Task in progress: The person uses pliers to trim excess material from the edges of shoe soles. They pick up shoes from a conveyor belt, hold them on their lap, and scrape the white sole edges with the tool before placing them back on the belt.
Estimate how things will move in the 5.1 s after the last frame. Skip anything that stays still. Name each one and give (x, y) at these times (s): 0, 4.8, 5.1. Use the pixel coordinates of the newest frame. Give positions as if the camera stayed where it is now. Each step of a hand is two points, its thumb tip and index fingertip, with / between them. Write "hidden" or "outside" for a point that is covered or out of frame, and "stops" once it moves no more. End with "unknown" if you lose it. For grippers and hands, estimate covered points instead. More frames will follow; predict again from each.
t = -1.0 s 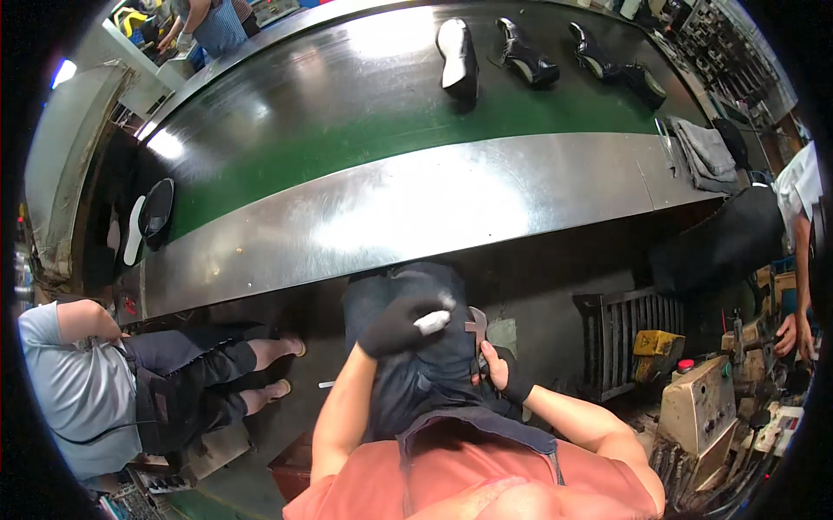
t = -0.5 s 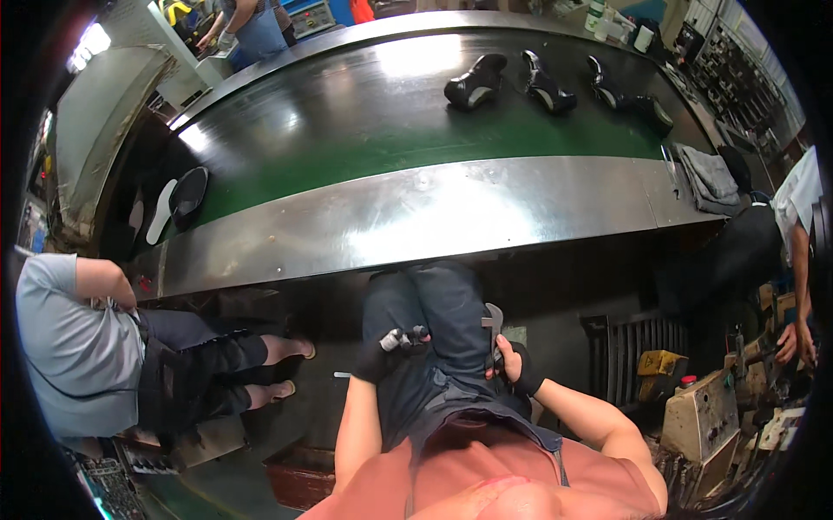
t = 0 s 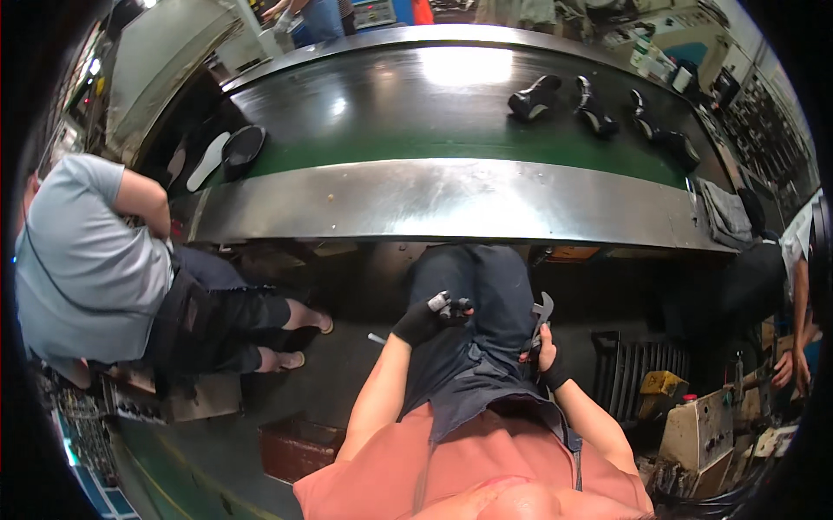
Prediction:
metal lasting pliers: (539, 325) (436, 133) (456, 134)
right hand: (545, 326)/(523, 346) (437, 138)/(436, 149) (459, 137)/(450, 146)

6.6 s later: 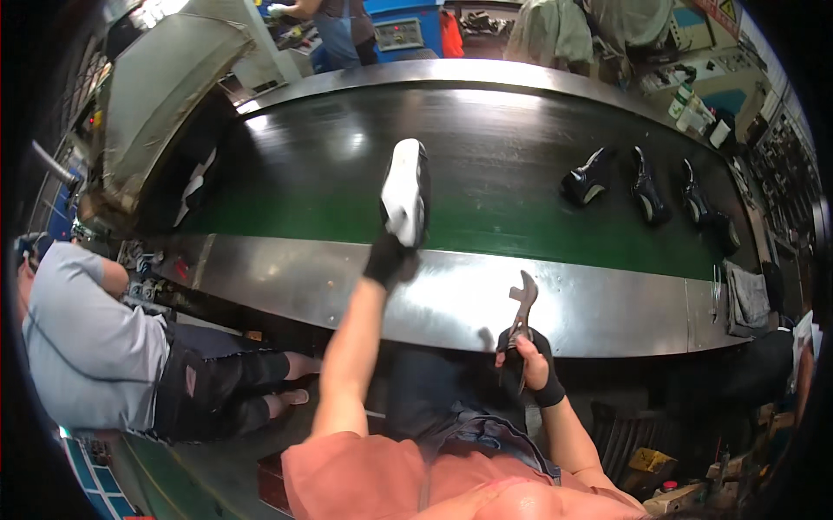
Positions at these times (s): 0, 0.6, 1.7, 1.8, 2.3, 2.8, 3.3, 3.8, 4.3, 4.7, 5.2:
metal lasting pliers: (522, 318) (485, 429) (486, 427) (492, 426) (489, 422) (476, 411) (473, 414) (480, 431) (463, 416) (460, 411) (464, 488)
black shoe with white sole: (406, 192) (427, 461) (451, 435) (453, 435) (450, 432) (447, 428) (440, 434) (443, 432) (445, 436) (443, 428) (439, 458)
left hand: (404, 220)/(413, 217) (440, 476)/(428, 421) (454, 378)/(475, 383) (459, 378)/(479, 383) (462, 375)/(482, 383) (456, 367)/(477, 377) (449, 374)/(466, 379) (461, 403)/(465, 384) (452, 371)/(466, 376) (448, 373)/(462, 374) (415, 443)/(438, 407)
right hand: (520, 337)/(504, 344) (469, 453)/(468, 446) (502, 431)/(483, 435) (504, 431)/(491, 442) (499, 427)/(488, 441) (471, 429)/(467, 431) (474, 430)/(471, 435) (485, 441)/(471, 442) (473, 419)/(454, 424) (458, 427)/(459, 438) (464, 486)/(466, 475)

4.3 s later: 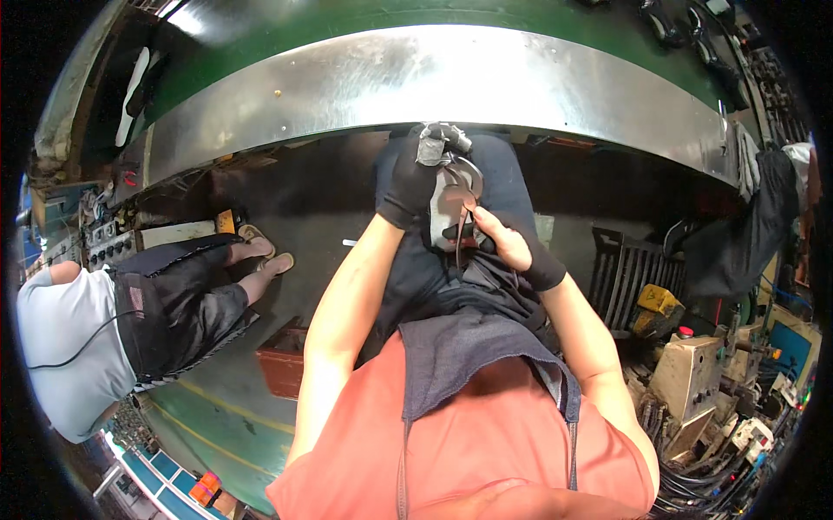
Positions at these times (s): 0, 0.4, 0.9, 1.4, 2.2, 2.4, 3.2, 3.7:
metal lasting pliers: (465, 205) (460, 199) (479, 315) (502, 331) (465, 232) (475, 214) (468, 192) (454, 204)
black shoe with white sole: (449, 208) (444, 205) (453, 250) (460, 268) (432, 204) (441, 210) (442, 206) (438, 199)
left hand: (442, 133)/(460, 141) (436, 141)/(455, 144) (408, 236)/(431, 191) (424, 233)/(442, 208) (450, 191)/(461, 172) (443, 172)/(453, 161) (427, 140)/(452, 144) (423, 142)/(452, 159)
right hand: (479, 207)/(454, 220) (461, 219)/(464, 239) (479, 312)/(478, 297) (497, 333)/(490, 302) (467, 246)/(459, 256) (480, 225)/(469, 245) (475, 183)/(462, 207) (457, 228)/(456, 242)

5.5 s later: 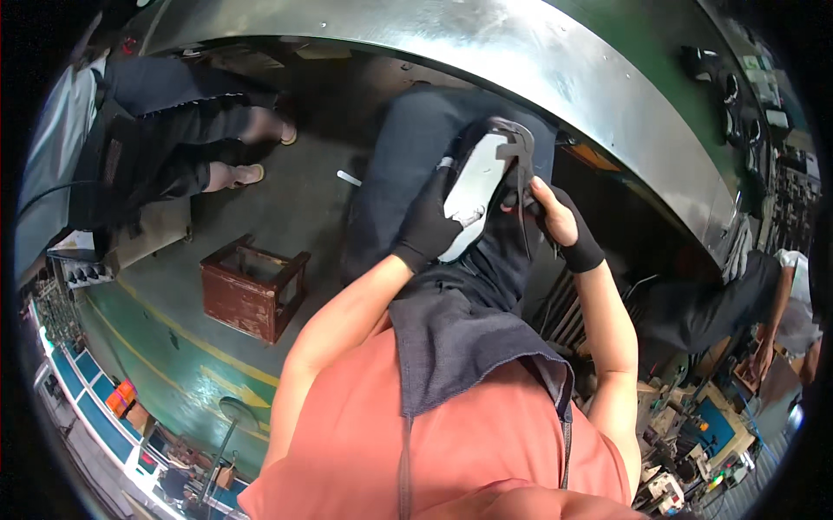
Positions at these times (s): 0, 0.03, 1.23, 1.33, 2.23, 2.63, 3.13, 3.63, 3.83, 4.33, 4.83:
metal lasting pliers: (523, 169) (525, 170) (526, 164) (488, 165) (467, 230) (547, 243) (528, 244) (492, 207) (484, 202) (445, 254) (504, 194)
black shoe with white sole: (475, 186) (476, 188) (474, 175) (469, 180) (489, 175) (421, 195) (485, 175) (488, 162) (479, 155) (470, 150) (492, 169)
left hand: (474, 206)/(447, 159) (478, 210)/(448, 162) (466, 168)/(444, 132) (461, 175)/(444, 135) (468, 228)/(452, 192) (382, 245)/(386, 180) (451, 201)/(450, 173) (468, 215)/(446, 167) (455, 189)/(440, 152) (454, 169)/(446, 136) (461, 155)/(463, 140)
right hand: (535, 177)/(508, 192) (538, 180)/(510, 192) (547, 184)/(571, 183) (508, 191)/(541, 190) (472, 245)/(485, 238) (540, 265)/(537, 278) (534, 268)/(529, 282) (504, 219)/(528, 213) (499, 217)/(519, 204) (471, 263)/(488, 257) (517, 216)/(533, 225)

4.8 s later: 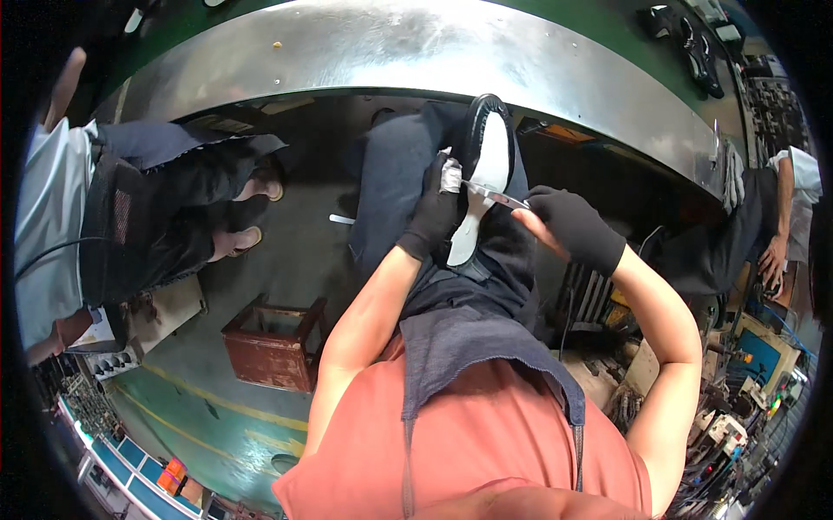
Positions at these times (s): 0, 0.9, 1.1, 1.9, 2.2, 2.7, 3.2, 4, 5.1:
metal lasting pliers: (501, 198) (453, 294) (445, 224) (517, 227) (489, 186) (537, 225) (522, 224) (517, 218) (499, 176)
black shoe with white sole: (483, 175) (481, 174) (476, 168) (481, 175) (481, 174) (476, 186) outside stops
left hand: (451, 170)/(448, 155) (454, 176)/(458, 148) (452, 173)/(459, 146) (461, 151)/(457, 146) (482, 165)/(463, 144) (491, 197)/(462, 135) (565, 81)/(571, 74) (423, 178)/(434, 180) outside
right hand: (519, 216)/(536, 219) (469, 279)/(484, 253) (467, 241)/(494, 225) (531, 245)/(547, 252) (511, 211)/(530, 213) (532, 239)/(509, 253) (529, 227)/(510, 228) (526, 222)/(502, 229) (500, 168)/(490, 187)

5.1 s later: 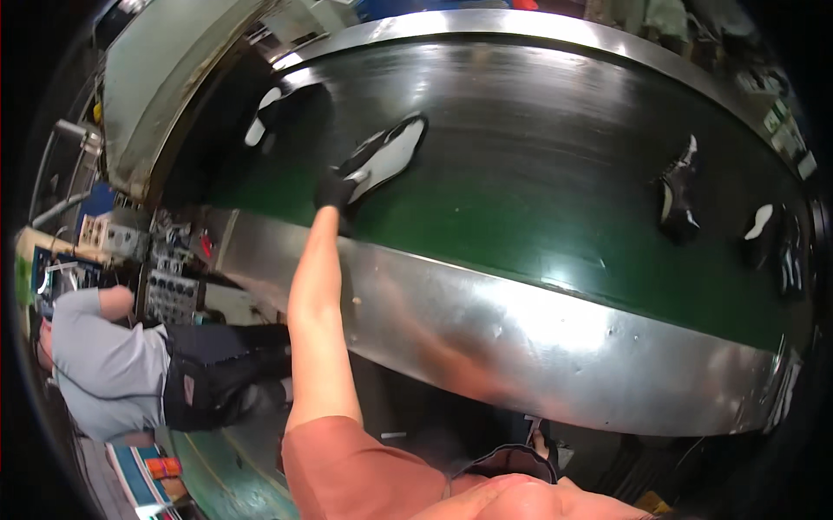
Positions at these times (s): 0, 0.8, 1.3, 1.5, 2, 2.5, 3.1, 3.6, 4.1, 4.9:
metal lasting pliers: (535, 429) (538, 461) (492, 515) (477, 495) (461, 483) outside outside outside (500, 459) (497, 479)
black shoe with white sole: (383, 157) (374, 474) outside outside outside outside outside (438, 511) (460, 484) (468, 473)
left hand: (361, 183)/(335, 175) (348, 401)/(349, 366) (463, 455)/(483, 453) (468, 451)/(493, 453) (452, 475)/(470, 468) (412, 517)/(444, 482) (428, 510)/(461, 482) (426, 481)/(458, 470) (475, 482)/(454, 443) (474, 452)/(466, 422)
right hand: (536, 426)/(526, 434) (544, 468)/(521, 471) outside (487, 503)/(466, 500) (454, 500)/(453, 500) outside outside outside (502, 479)/(507, 482) (499, 494)/(529, 501)

